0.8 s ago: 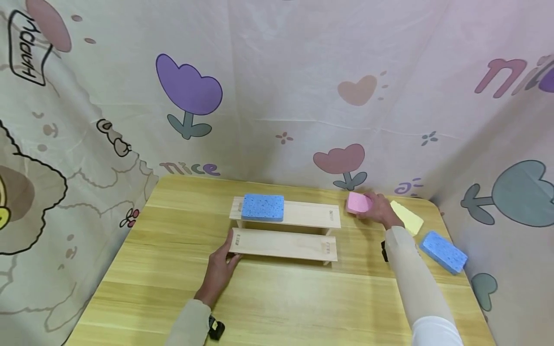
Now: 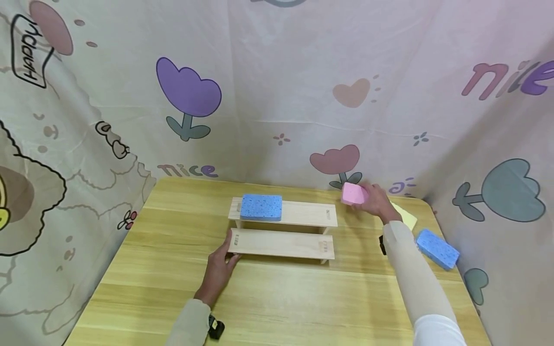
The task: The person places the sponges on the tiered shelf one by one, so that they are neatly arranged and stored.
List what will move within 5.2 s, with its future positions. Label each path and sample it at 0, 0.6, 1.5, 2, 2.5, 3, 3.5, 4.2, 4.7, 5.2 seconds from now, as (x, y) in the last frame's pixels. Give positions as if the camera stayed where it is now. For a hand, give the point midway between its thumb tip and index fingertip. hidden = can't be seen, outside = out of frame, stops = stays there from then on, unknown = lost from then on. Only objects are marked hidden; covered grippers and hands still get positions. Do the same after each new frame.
pink sponge: (356, 194) (348, 189) (323, 190) (309, 199) (305, 204) (304, 208) stops
right hand: (353, 197) (345, 190) (317, 193) (303, 202) (297, 207) (296, 211) stops

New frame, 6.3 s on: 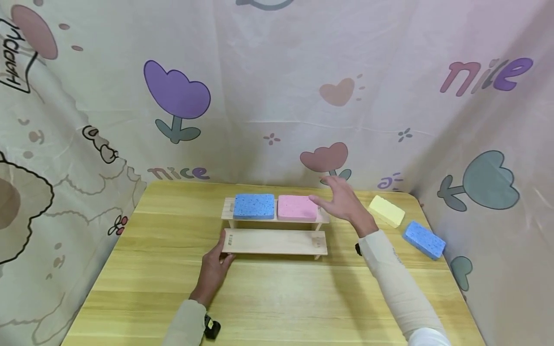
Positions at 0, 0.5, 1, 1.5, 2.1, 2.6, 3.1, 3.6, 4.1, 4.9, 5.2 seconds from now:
right hand: (311, 187) (337, 185) (360, 189) (383, 198) (401, 212) (409, 224) (415, 234) (418, 236) stops

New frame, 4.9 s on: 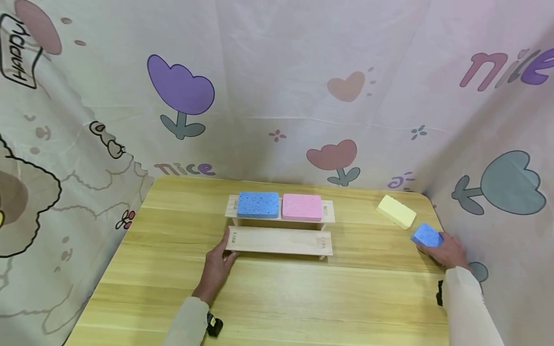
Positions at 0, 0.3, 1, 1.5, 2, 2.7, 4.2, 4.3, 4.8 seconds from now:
blue sponge: (431, 240) (431, 241) (434, 241) (430, 234) (423, 223) (402, 209) (328, 198) (324, 199) (299, 206)
right hand: (430, 243) (431, 244) (433, 242) (430, 235) (421, 221) (398, 207) (324, 195) (319, 197) (293, 204)

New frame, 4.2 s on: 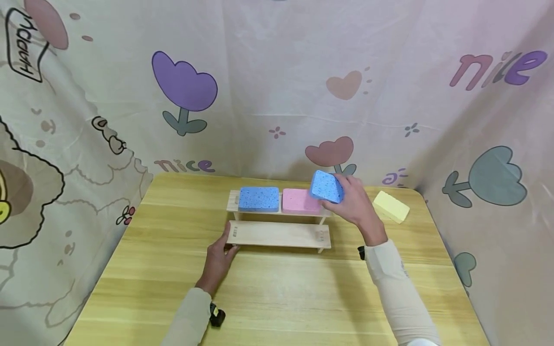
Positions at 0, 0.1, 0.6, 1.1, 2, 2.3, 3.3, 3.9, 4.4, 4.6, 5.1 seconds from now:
blue sponge: (330, 188) (326, 190) (302, 196) (282, 207) (257, 228) (254, 232) stops
right hand: (323, 189) (319, 191) (294, 198) (273, 209) (248, 230) (245, 234) stops

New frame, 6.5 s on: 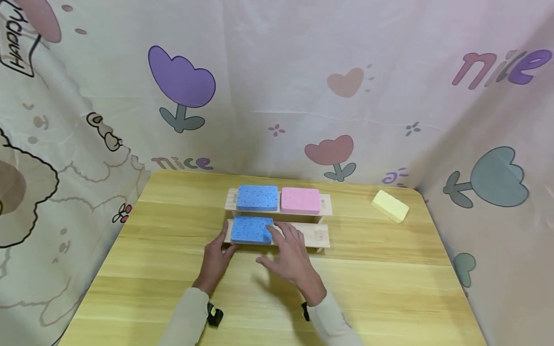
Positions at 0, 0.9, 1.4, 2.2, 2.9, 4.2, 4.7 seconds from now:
right hand: (256, 245) (330, 221) (362, 207) (384, 198) (387, 198) (385, 205) (383, 206)

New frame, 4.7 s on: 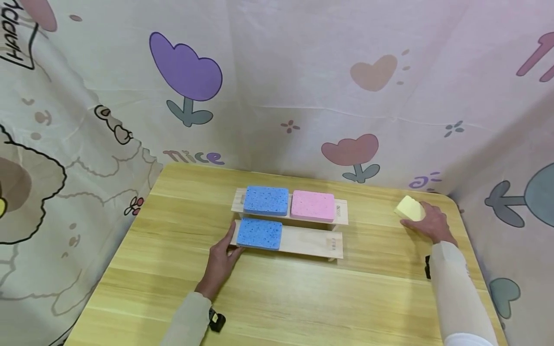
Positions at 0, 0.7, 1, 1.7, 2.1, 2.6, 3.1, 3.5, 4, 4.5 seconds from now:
yellow sponge: (413, 210) (415, 212) (419, 215) (427, 212) (423, 208) (412, 209) (391, 214) (376, 219) (352, 230) (332, 241)
right hand: (410, 215) (411, 217) (417, 219) (422, 215) (420, 209) (408, 208) (384, 213) (370, 218) (345, 229) (324, 240)

